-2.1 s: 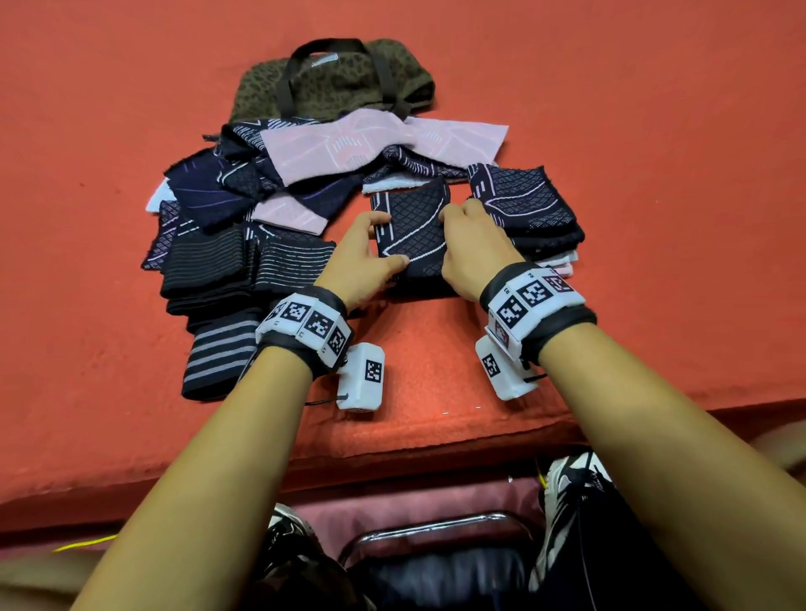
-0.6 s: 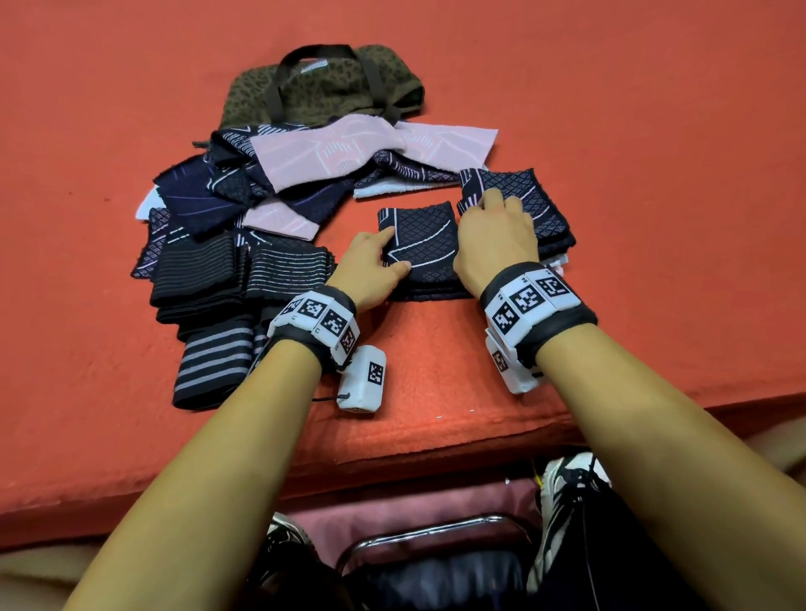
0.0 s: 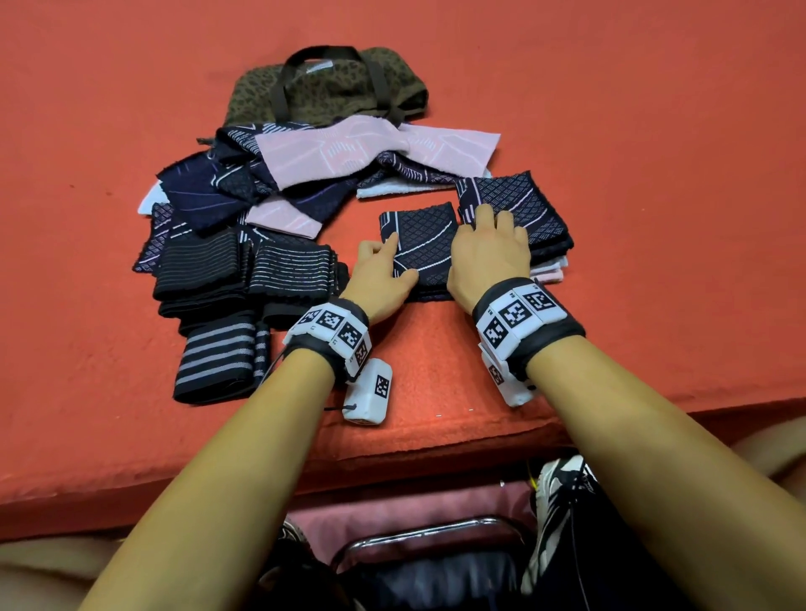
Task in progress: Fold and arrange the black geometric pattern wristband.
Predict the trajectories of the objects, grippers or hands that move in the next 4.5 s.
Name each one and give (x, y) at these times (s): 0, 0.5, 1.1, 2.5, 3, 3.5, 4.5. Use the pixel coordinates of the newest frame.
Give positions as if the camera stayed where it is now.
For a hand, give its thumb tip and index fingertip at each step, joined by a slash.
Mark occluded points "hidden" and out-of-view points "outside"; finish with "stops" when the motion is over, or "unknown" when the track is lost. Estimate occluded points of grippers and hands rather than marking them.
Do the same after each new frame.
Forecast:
pink patterned wristband: (335, 152) (335, 152) (335, 152) (335, 152) (347, 160) (398, 201) (399, 226)
left hand: (409, 272)/(395, 242) (422, 271)/(407, 249) (363, 239)/(361, 214) (321, 214)/(306, 202) (328, 206)/(337, 200) (348, 228)/(343, 244) (345, 267)/(354, 240)
right hand: (462, 264)/(469, 241) (464, 257)/(474, 233) (380, 234)/(387, 213) (365, 214)/(367, 193) (359, 217)/(351, 168) (382, 247)/(382, 231) (400, 268)/(393, 255)

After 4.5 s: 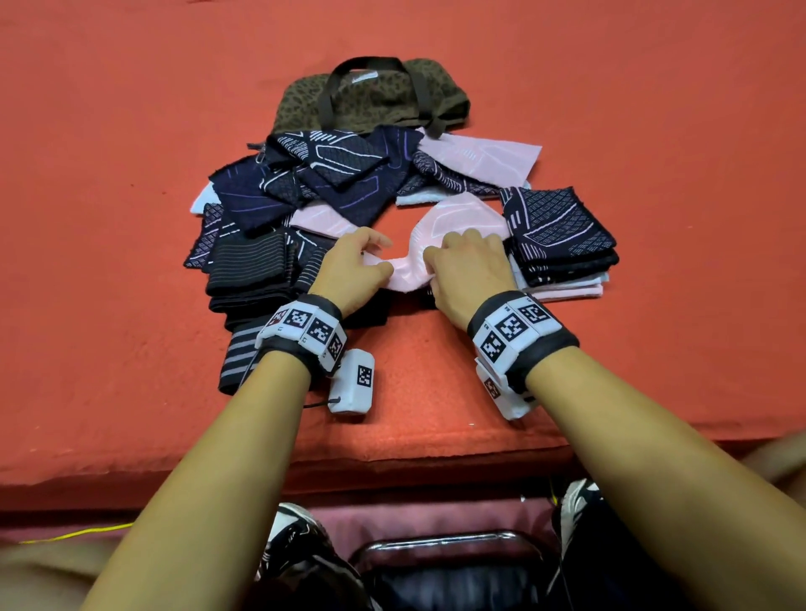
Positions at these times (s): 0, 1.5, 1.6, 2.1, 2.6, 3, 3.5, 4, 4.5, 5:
pink patterned wristband: (438, 236) (440, 308) (443, 309) (453, 312) (474, 305) (476, 309) (465, 303) (463, 308) stops
left hand: (384, 273)/(395, 248) (433, 281)/(419, 231) (432, 282)/(418, 232) (453, 300)/(439, 235) (439, 266)/(443, 267) (455, 273)/(452, 277) (449, 264)/(440, 264) (445, 300)/(456, 272) (449, 283)/(443, 280) (450, 289)/(434, 283)
right hand: (438, 277)/(431, 264) (445, 277)/(449, 285) (447, 274)/(453, 285) (463, 273)/(474, 288) (514, 282)/(509, 277) (512, 289)/(511, 286) (501, 286)/(508, 285) (495, 287)/(500, 255) (504, 278)/(493, 265) (509, 277)/(506, 264)

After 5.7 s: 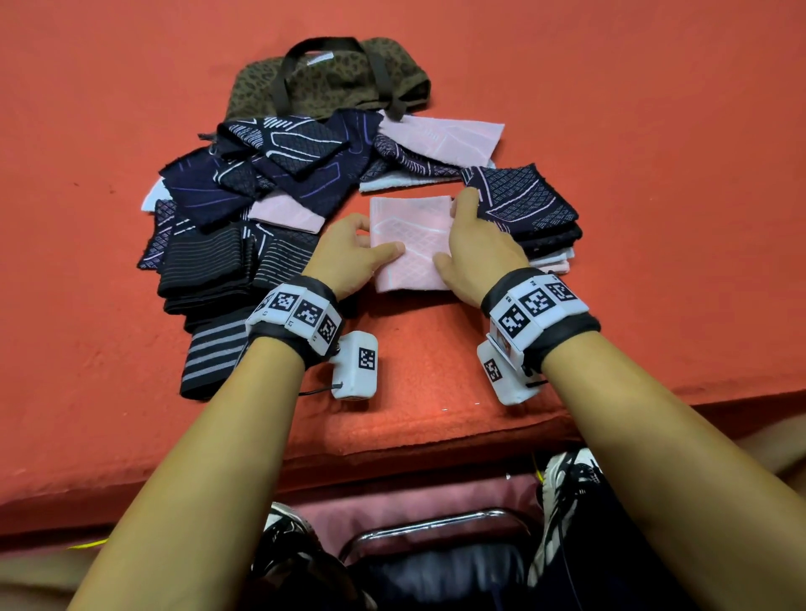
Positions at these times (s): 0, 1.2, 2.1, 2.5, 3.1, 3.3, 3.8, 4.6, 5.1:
pink patterned wristband: (412, 243) (423, 232) (417, 223) (410, 237) (400, 259) stops
black geometric pattern wristband: (287, 140) (287, 140) (287, 140) (287, 140) (287, 140) (287, 140) (287, 140) (307, 153) (335, 202)
left hand: (401, 248)/(384, 233) (405, 231)/(393, 230) (393, 249)/(403, 225) (323, 207)/(332, 193) (288, 209)/(281, 189) (292, 209)/(284, 188) (307, 211)/(303, 195) (334, 205)/(336, 184) (355, 221)/(368, 206)
right hand: (443, 252)/(458, 207) (457, 248)/(452, 225) (420, 253)/(420, 237) (364, 216)/(360, 212) (334, 200)/(335, 183) (333, 203)/(335, 186) (314, 216)/(341, 204) (358, 202)/(360, 182) (385, 216)/(371, 202)

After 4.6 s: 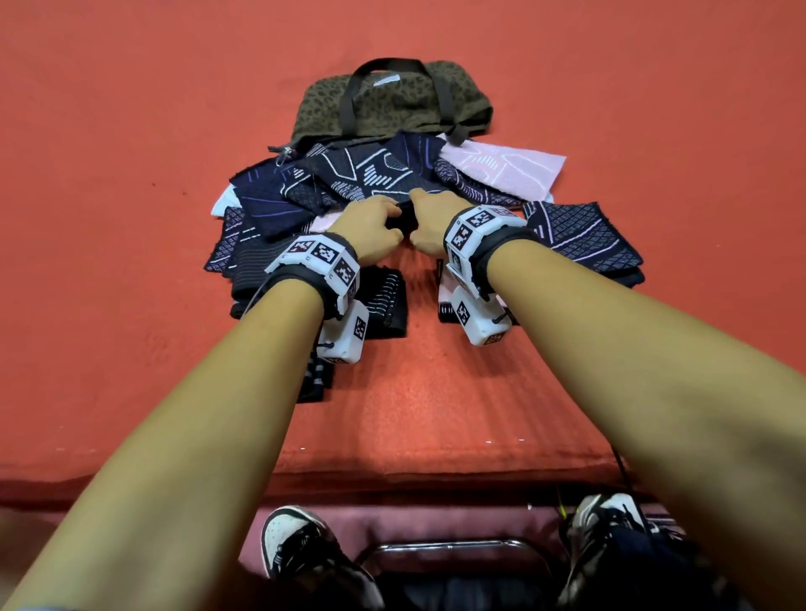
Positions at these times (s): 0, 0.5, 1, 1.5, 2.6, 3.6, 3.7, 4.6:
black geometric pattern wristband: (371, 176) (395, 227) (453, 242) (462, 254) (456, 254) (462, 254) (462, 251) (488, 241)
left hand: (395, 230)/(397, 208) (417, 250)/(430, 235) (402, 275)/(408, 262) (405, 265)/(388, 250) (419, 271)/(422, 270) (449, 261)/(442, 221) (454, 263)/(453, 232) (454, 249)/(456, 239)
right hand: (418, 229)/(420, 209) (447, 248)/(433, 231) (510, 282)/(502, 281) (530, 284)/(531, 284) (467, 290)/(461, 272) (472, 286)/(474, 252) (488, 283)/(483, 235) (519, 260)/(512, 256)

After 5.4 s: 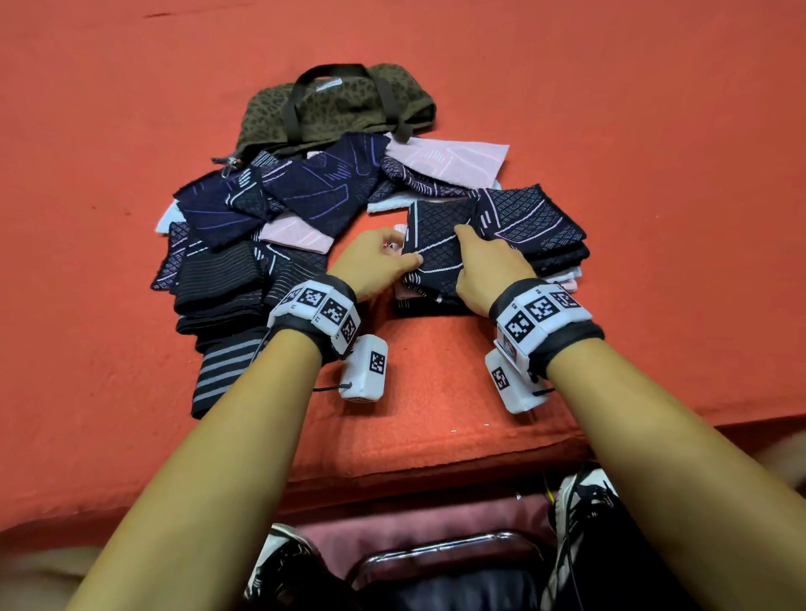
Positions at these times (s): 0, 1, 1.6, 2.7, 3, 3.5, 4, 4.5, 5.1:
black geometric pattern wristband: (440, 246) (432, 245) (433, 249) (429, 239) (427, 237) (428, 215) (430, 201) (437, 207) (437, 207)
left hand: (413, 260)/(410, 249) (413, 235)/(410, 257) (414, 243)/(405, 227) (425, 254)/(409, 260) (422, 261)/(416, 266) (425, 229)/(407, 236) (410, 220)/(405, 247) (284, 223)/(287, 213) (251, 243)/(245, 247)
right hand: (467, 271)/(460, 233) (475, 265)/(452, 248) (474, 273)/(467, 257) (458, 283)/(461, 259) (453, 297)/(452, 254) (462, 274)/(455, 245) (430, 247)/(428, 232) (340, 224)/(340, 222) (288, 241)/(296, 235)

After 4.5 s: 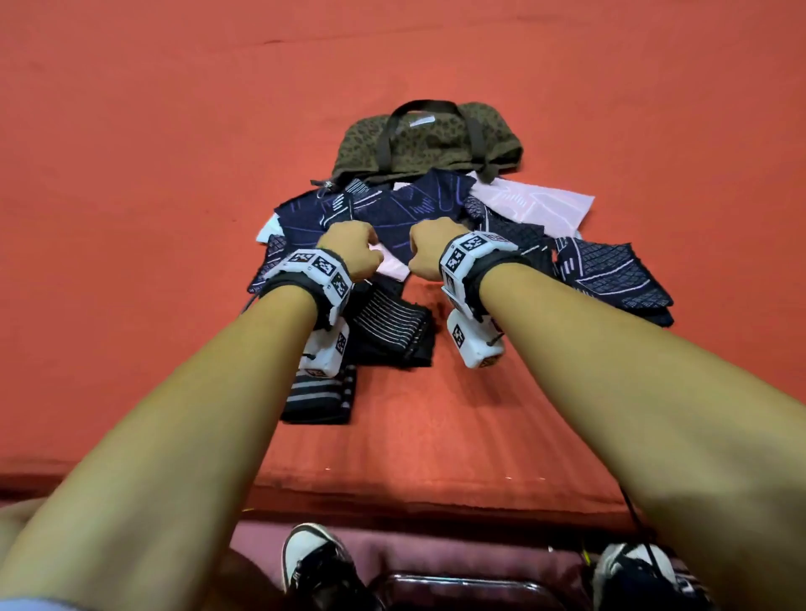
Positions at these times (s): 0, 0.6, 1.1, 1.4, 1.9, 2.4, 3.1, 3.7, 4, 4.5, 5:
navy wristband with purple lines: (413, 210) (413, 210) (413, 210) (413, 210) (413, 210) (421, 212) (446, 265) (442, 271) (443, 272) (446, 272) (450, 284)
left hand: (373, 253)/(374, 243) (339, 266)/(332, 268) (342, 273)/(341, 274) (343, 265)/(346, 263) (350, 268)/(358, 260) (367, 271)/(372, 251) (409, 306)/(421, 290) (377, 301)/(400, 289) (392, 313)/(418, 287) (417, 293)/(424, 285) (452, 306)/(453, 314)
right hand: (424, 262)/(423, 258) (372, 269)/(379, 264) (383, 282)/(390, 260) (395, 272)/(396, 263) (399, 272)/(401, 268) (397, 265)/(414, 263) (480, 321)/(466, 311) (472, 337)/(471, 329) (471, 325)/(468, 323) (479, 329)/(474, 299) (487, 329)/(487, 327)

